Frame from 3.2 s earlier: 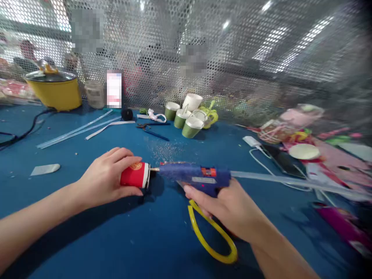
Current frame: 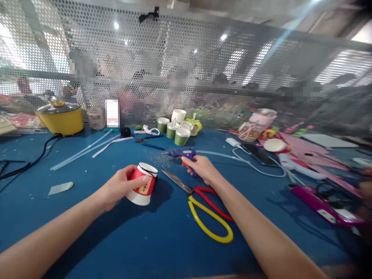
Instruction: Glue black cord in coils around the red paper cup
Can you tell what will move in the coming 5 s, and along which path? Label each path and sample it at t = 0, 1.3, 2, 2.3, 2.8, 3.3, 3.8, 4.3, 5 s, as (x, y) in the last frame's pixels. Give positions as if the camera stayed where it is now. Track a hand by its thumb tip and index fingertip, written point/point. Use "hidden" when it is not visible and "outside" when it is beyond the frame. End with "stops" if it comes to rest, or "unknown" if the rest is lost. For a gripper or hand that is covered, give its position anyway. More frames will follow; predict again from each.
blue hot glue gun: (183, 156) (179, 175) (175, 177) (175, 178) (177, 174) (179, 171) (178, 175) (177, 176) (179, 170)
black cord: (152, 174) (154, 176) (145, 171) (144, 171) (155, 177) (155, 176) (158, 180) (160, 185) (155, 176)
left hand: (152, 176)/(148, 173) (150, 177)/(140, 168) (152, 176)/(141, 167) (151, 177)/(141, 168) (151, 178)/(142, 168) stops
right hand: (181, 158)/(186, 165) (172, 184)/(181, 197) (170, 186)/(171, 188) (170, 187)/(173, 194) (172, 184)/(174, 192) (173, 181)/(181, 195) (172, 186)/(172, 190) (171, 188)/(174, 197) (172, 180)/(176, 189)

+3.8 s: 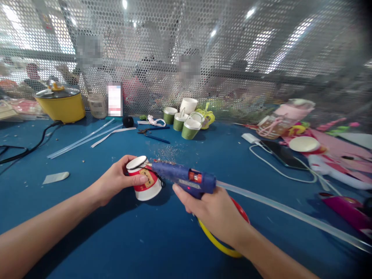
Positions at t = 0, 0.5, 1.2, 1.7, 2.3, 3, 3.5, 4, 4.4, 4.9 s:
red paper cup: (144, 179) (145, 179) (144, 180) (142, 178) (142, 179) (147, 194) (149, 201) (150, 202) (150, 205) (150, 207)
blue hot glue gun: (185, 177) (183, 179) (186, 171) (191, 147) (187, 155) stops
left hand: (150, 175)/(144, 163) (150, 176)/(144, 163) (149, 178)/(143, 165) (150, 176)/(142, 160) (150, 177)/(143, 162) (153, 196)/(149, 174) (151, 201)/(151, 177) (152, 201)/(153, 178) (151, 205)/(155, 178) (148, 207)/(156, 178)
right hand: (175, 186)/(175, 191) (175, 189)/(178, 200) (176, 178)/(181, 189) (186, 151)/(188, 161) (167, 159)/(169, 158) (159, 174)/(165, 178) (161, 175)/(163, 178) (167, 173)/(168, 175) (162, 175)/(160, 176) (162, 177)/(153, 177)

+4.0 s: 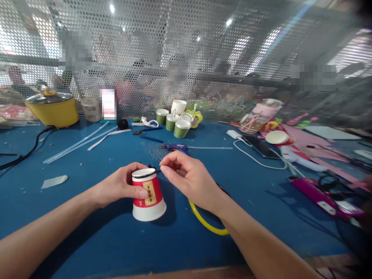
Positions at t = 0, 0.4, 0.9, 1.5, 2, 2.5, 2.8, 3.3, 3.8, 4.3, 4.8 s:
black cord: (155, 173) (154, 173) (152, 177) (151, 177) (150, 178) (148, 183) (145, 183) (143, 184) (143, 184) (144, 185) (148, 176)
left hand: (150, 192)/(150, 174) (150, 195)/(152, 173) (148, 197)/(152, 174) (146, 200)/(151, 173) (147, 201)/(152, 176) (147, 201)/(153, 165) (147, 191)/(151, 160) (146, 193)/(151, 163) (145, 187)/(151, 161) (142, 187)/(151, 162) (141, 183)/(150, 162)
right hand: (162, 167)/(163, 169) (158, 170)/(157, 170) (158, 171)/(150, 172) (159, 174)/(152, 173) (158, 173)/(151, 173) (155, 175)/(150, 180) (152, 177)/(147, 183) (150, 178)/(143, 181) (149, 179)/(142, 180) (150, 178)/(142, 182) (152, 177)/(143, 170)

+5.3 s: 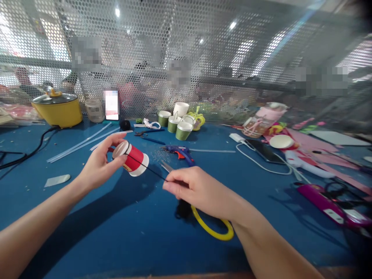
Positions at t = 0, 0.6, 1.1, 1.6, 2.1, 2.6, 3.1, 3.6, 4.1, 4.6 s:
red paper cup: (133, 160) (148, 177) stops
blue hot glue gun: (181, 152) (180, 152) (178, 148) (177, 154) (174, 166) (175, 167) (174, 169) (175, 169) (178, 167) (178, 165)
black cord: (163, 180) (161, 216) (161, 216) (159, 215) stops
left hand: (126, 155)/(127, 136) (140, 173)/(144, 153) (141, 175)/(146, 156) (139, 172)/(143, 153) (139, 169)/(141, 152) (139, 169)/(141, 152) (139, 170)/(142, 152) (139, 172)/(143, 152) stops
right hand: (164, 184)/(168, 196) (187, 156)/(189, 158) (185, 158)/(182, 155) (174, 167)/(171, 170) (170, 176)/(180, 185) (172, 177)/(179, 188) (171, 180)/(178, 188) (172, 179)/(183, 190) (173, 177)/(182, 188) (174, 175)/(180, 184)

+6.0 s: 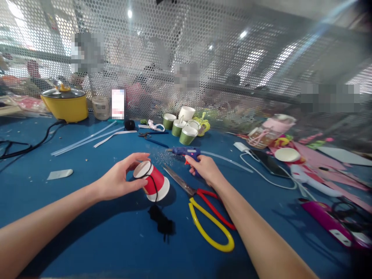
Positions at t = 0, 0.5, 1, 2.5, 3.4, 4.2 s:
red paper cup: (153, 181) (148, 183) (147, 188) (151, 207) (152, 201) (153, 199)
black cord: (162, 219) (162, 221) (164, 219) (171, 227) (169, 228) (167, 228)
left hand: (147, 180)/(150, 158) (148, 180)/(149, 156) (148, 184)/(152, 159) (150, 198)/(159, 169) (153, 201)/(160, 169) (142, 192)/(156, 166)
right hand: (185, 156)/(190, 165) (156, 180)/(163, 177) (161, 178)/(165, 184) (163, 183)/(154, 183) (160, 186)/(151, 188) (162, 183)/(152, 185)

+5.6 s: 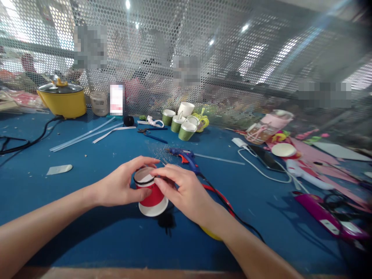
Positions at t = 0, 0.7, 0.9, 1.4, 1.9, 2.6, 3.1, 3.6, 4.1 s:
red paper cup: (151, 193) (149, 195) (150, 191) (151, 174) (152, 176) (150, 173) stops
blue hot glue gun: (185, 156) (185, 156) (185, 156) (185, 156) (184, 154) (186, 155) (179, 167) (179, 169) (182, 166)
black cord: (166, 219) (166, 220) (166, 219) (164, 216) (165, 216) (162, 214) stops
left hand: (147, 189)/(159, 163) (146, 184)/(158, 162) (145, 184)/(157, 161) (143, 173)/(151, 153) (144, 177)/(153, 156) (140, 167)/(146, 150) stops
right hand: (158, 179)/(148, 177) (155, 182)/(146, 183) (155, 181)/(147, 171) (170, 175)/(171, 188) (189, 164)/(190, 163) (177, 168)/(176, 172) (174, 176)/(179, 186) (175, 176)/(174, 181) (178, 172)/(178, 180)

